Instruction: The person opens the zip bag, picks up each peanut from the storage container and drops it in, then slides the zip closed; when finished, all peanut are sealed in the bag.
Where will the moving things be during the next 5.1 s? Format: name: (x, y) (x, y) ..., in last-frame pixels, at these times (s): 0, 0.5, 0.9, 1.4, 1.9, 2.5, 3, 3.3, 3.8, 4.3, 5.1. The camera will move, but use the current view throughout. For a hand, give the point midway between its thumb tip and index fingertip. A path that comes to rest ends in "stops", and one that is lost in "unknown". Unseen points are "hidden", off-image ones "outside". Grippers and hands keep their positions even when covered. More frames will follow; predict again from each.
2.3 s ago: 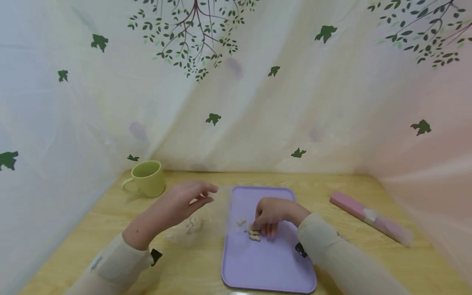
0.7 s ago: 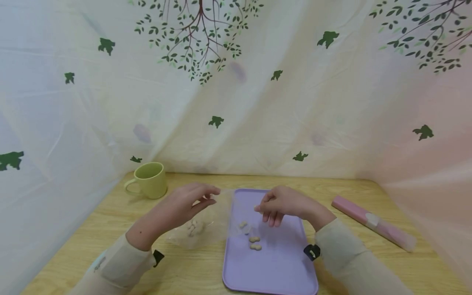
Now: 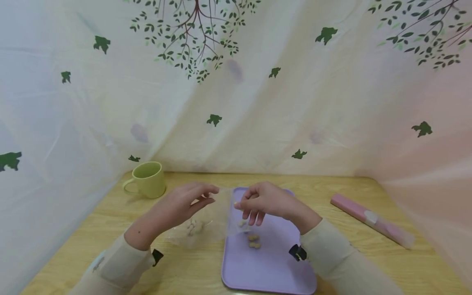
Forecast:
peanut in shell: (242, 224) (242, 224) (242, 224) (242, 224) (241, 224) (242, 225) (243, 218) (246, 207) (248, 199) (239, 206) hidden
right hand: (238, 209) (235, 210) (245, 195) (244, 216) (243, 223) (245, 222) (246, 217) (248, 208) (249, 197) (240, 206) (252, 204)

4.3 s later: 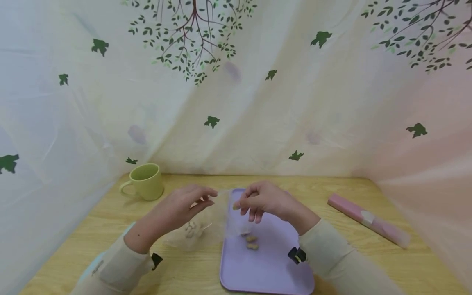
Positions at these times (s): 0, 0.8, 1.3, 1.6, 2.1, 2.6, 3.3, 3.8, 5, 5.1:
peanut in shell: (245, 233) (245, 233) (244, 233) (244, 234) (245, 233) (245, 233) (246, 233) (255, 212) hidden hidden
right hand: (238, 207) (250, 205) (249, 229) (248, 231) (247, 228) (247, 228) (248, 225) (256, 208) (248, 197) (249, 202)

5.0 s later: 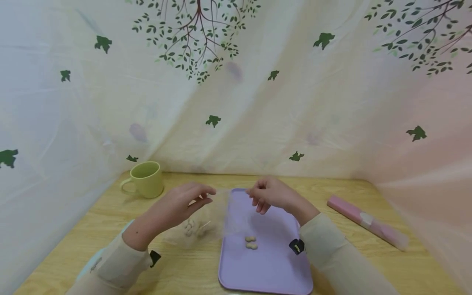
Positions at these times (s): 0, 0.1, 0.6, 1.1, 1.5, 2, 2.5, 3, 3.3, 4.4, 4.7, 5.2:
peanut in shell: (251, 238) (251, 238) (250, 238) (251, 240) (251, 240) (254, 230) (258, 214) (247, 209) (243, 207) hidden hidden hidden
right hand: (249, 197) (250, 201) (252, 235) (251, 242) (251, 243) (254, 232) (259, 215) (247, 212) (245, 208) (253, 229) (254, 239) (253, 246)

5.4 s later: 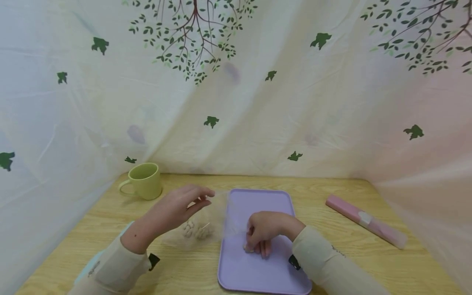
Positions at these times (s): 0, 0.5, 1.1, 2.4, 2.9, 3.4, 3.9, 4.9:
peanut in shell: (249, 249) (250, 249) (255, 242) (239, 212) (237, 211) hidden hidden hidden
left hand: (211, 200) (212, 200) (212, 201) (213, 200) (213, 200) (210, 198) (207, 191) (207, 174)
right hand: (251, 248) (251, 248) (255, 239) (238, 213) (237, 213) (243, 206) (239, 227) (229, 224)

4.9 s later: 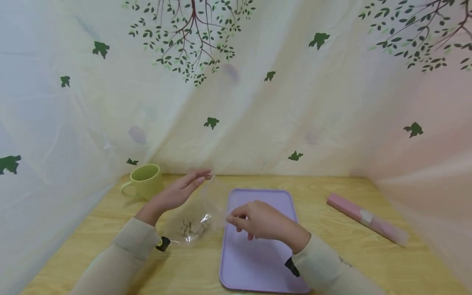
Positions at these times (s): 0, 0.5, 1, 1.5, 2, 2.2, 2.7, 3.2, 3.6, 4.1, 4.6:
clear plastic zip bag: (198, 213) (201, 215) (198, 219) (199, 218) (199, 220) (199, 222) (199, 224) stops
left hand: (208, 175) (199, 176) (181, 180) (174, 174) (181, 178) (189, 186) (199, 191) stops
right hand: (230, 224) (234, 207) (236, 196) (237, 196) (225, 195) (222, 194) (220, 192) (218, 194) stops

